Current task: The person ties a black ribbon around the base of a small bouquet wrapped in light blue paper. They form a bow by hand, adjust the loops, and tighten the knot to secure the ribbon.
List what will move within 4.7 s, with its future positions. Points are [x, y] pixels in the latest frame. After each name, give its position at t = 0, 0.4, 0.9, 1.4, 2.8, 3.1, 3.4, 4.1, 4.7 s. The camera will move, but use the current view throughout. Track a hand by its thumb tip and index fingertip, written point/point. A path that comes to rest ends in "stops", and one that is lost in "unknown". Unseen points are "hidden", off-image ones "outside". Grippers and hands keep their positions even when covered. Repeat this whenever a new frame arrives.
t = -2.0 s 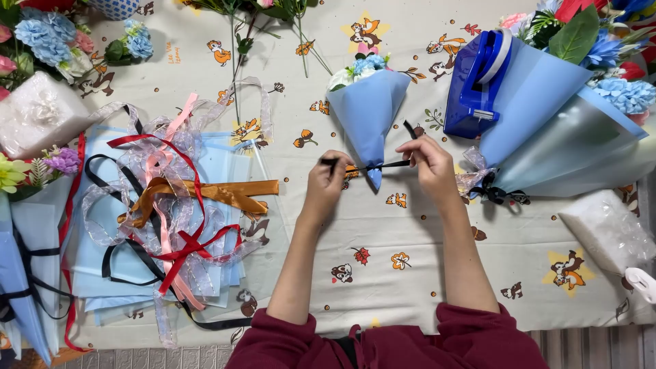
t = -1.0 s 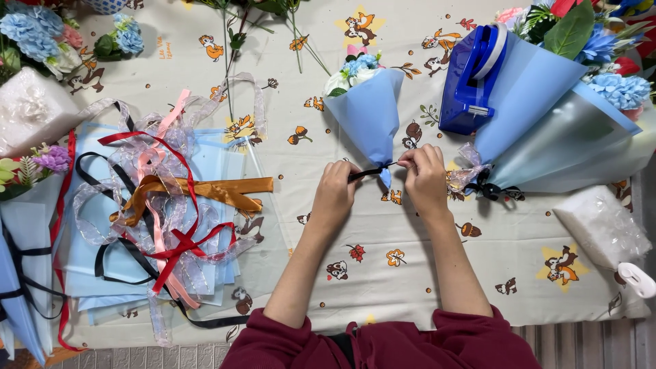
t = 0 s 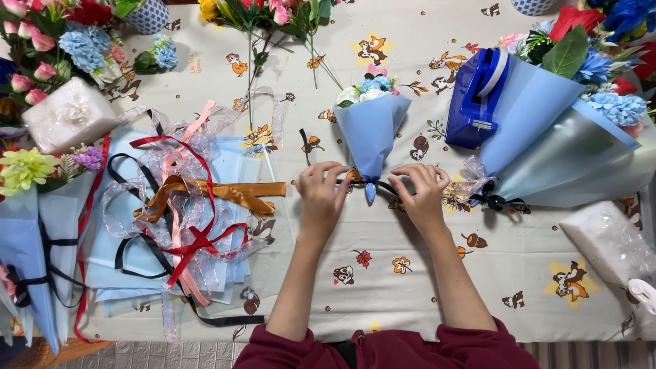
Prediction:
small bouquet in light blue paper: [370, 129] [371, 132] [367, 137] [372, 133] [383, 117] [380, 120] [360, 139] [361, 156] [366, 147]
black ribbon: [369, 181] [373, 182] [373, 189] [383, 187] [374, 184] [368, 185] [344, 185] [355, 207] [360, 204]
left hand: [350, 180]/[348, 169] [369, 192]/[364, 184] [364, 191]/[360, 194] [367, 194]/[364, 188] [367, 201]/[368, 199] [363, 194]/[367, 200] [369, 196]/[373, 186] [364, 207]/[375, 223] [372, 207]/[376, 218]
right hand: [388, 177]/[392, 174] [379, 185]/[384, 184] [384, 185]/[389, 189] [405, 179]/[409, 180] [390, 180]/[397, 173] [377, 186]/[390, 181] [376, 187]/[377, 200] [398, 127]/[397, 127] [398, 110]/[397, 111]

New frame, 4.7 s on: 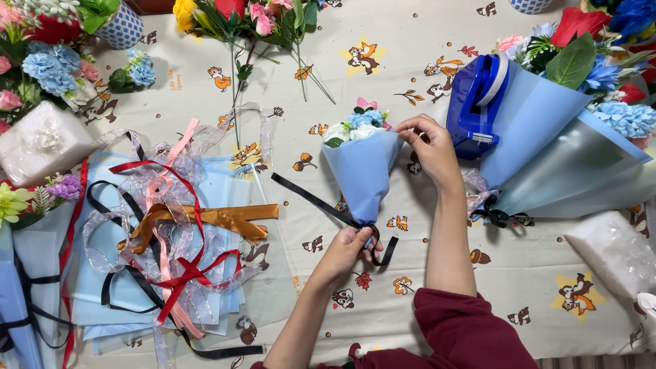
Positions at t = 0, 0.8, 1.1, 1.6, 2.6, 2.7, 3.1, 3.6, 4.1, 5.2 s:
small bouquet in light blue paper: [362, 166] [383, 144] [373, 142] [385, 137] [352, 140] [348, 139] [341, 138] [340, 139] [356, 144] [354, 139]
black ribbon: [359, 224] [369, 214] [369, 215] [369, 213] [360, 210] [360, 209] [358, 208] [359, 209] [364, 206] [367, 199]
left hand: [371, 228]/[376, 239] [387, 218]/[389, 227] [385, 219]/[385, 216] [389, 214]/[394, 220] [374, 211]/[378, 232] [372, 209]/[376, 230] [367, 207]/[372, 227] [372, 210]/[378, 224] [381, 208]/[387, 225] [380, 214]/[390, 231]
right hand: [395, 129]/[394, 129] [432, 127]/[426, 125] [379, 158]/[391, 141] [372, 154]/[390, 159] [377, 188]/[378, 183] [375, 188]/[376, 182] [371, 182]/[370, 179] [374, 186]/[376, 167] [415, 139]/[411, 138] [403, 144]/[402, 141]

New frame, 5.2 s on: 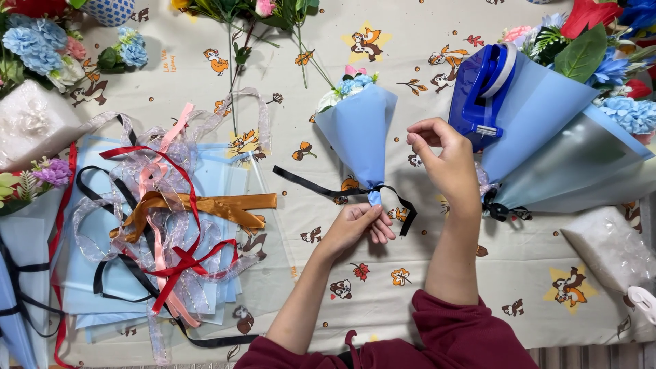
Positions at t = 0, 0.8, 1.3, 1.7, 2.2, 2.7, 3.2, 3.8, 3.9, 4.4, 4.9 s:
small bouquet in light blue paper: [358, 128] [367, 144] [368, 139] [360, 161] [361, 160] [371, 158] [369, 158] [366, 142] stops
black ribbon: [369, 190] [382, 201] [390, 198] [405, 201] [405, 198] [418, 199] [413, 200] [381, 201] stops
left hand: [382, 206]/[391, 223] [355, 208]/[363, 231] [332, 198]/[339, 200] [332, 190]/[321, 183] [334, 193]/[328, 193] [328, 191]/[325, 191] [321, 189]/[318, 185] [374, 213]/[368, 204] [380, 214]/[371, 203] [369, 204]/[365, 204] [364, 207]/[361, 204]
right hand: [409, 135]/[409, 131] [384, 230]/[396, 226] [393, 205]/[404, 195] [417, 199]/[421, 184] [415, 195]/[422, 185] [426, 193]/[434, 183] [418, 199]/[428, 187] [401, 202]/[401, 193] [392, 202]/[391, 192] [399, 196]/[398, 202] [404, 199]/[387, 201]

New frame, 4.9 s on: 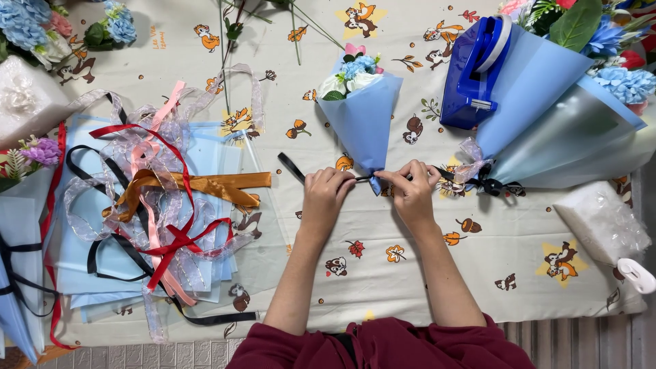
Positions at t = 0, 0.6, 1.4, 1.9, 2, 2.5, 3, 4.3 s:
left hand: [356, 182]/[353, 180] [359, 196]/[367, 186] [372, 189]/[362, 180] [360, 197]/[352, 199] [358, 200]/[355, 198] [346, 216]/[352, 207] [375, 190]/[376, 182] [381, 180]/[381, 177]
right hand: [396, 174]/[379, 176] [395, 174]/[379, 175] [392, 173]/[379, 176] [391, 173]/[379, 175] [391, 173]/[379, 175] [392, 173]/[379, 175] [391, 172]/[379, 175] [390, 178]/[393, 179]

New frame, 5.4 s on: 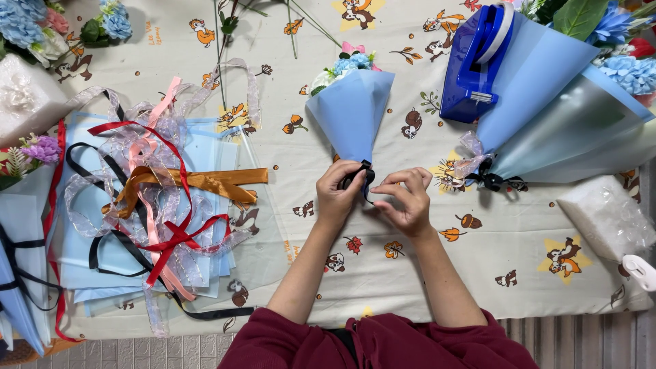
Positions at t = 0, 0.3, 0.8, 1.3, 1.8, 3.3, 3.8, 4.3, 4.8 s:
left hand: [364, 170]/[364, 167] [370, 174]/[370, 170] [377, 181]/[377, 178] [360, 170]/[368, 169] [331, 162]/[344, 178] [355, 177]/[353, 177] [360, 192]/[362, 186] [360, 176]/[366, 175] [365, 176]/[370, 173]
right hand: [373, 203]/[373, 189] [368, 185]/[376, 182] [377, 179]/[383, 176] [378, 177]/[380, 177] [388, 173]/[392, 173] [388, 168]/[392, 168] [389, 170]/[393, 171] [374, 184]/[379, 183] [385, 179]/[383, 173]

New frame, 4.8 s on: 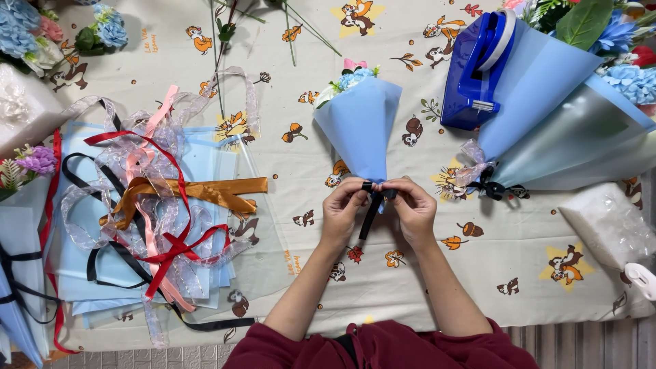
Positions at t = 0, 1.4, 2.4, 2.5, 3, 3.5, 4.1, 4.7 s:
small bouquet in light blue paper: [359, 122] [362, 126] [358, 125] [358, 125] [362, 130] [362, 130] [363, 129] [355, 100]
black ribbon: [375, 195] [389, 192] [376, 196] [378, 195] [381, 193] [380, 194] [377, 194] [367, 162]
left hand: [366, 188]/[371, 185] [380, 196]/[386, 196] [370, 195]/[373, 192] [372, 195]/[376, 192] [374, 196]/[383, 189] [382, 199]/[383, 192] [378, 191]/[383, 191] [364, 154]/[362, 150]
right hand: [386, 191]/[384, 185] [394, 186]/[401, 174] [381, 194]/[384, 194] [382, 195]/[384, 193] [385, 192]/[399, 191] [382, 193]/[405, 193] [384, 187]/[383, 190] [382, 149]/[379, 155]

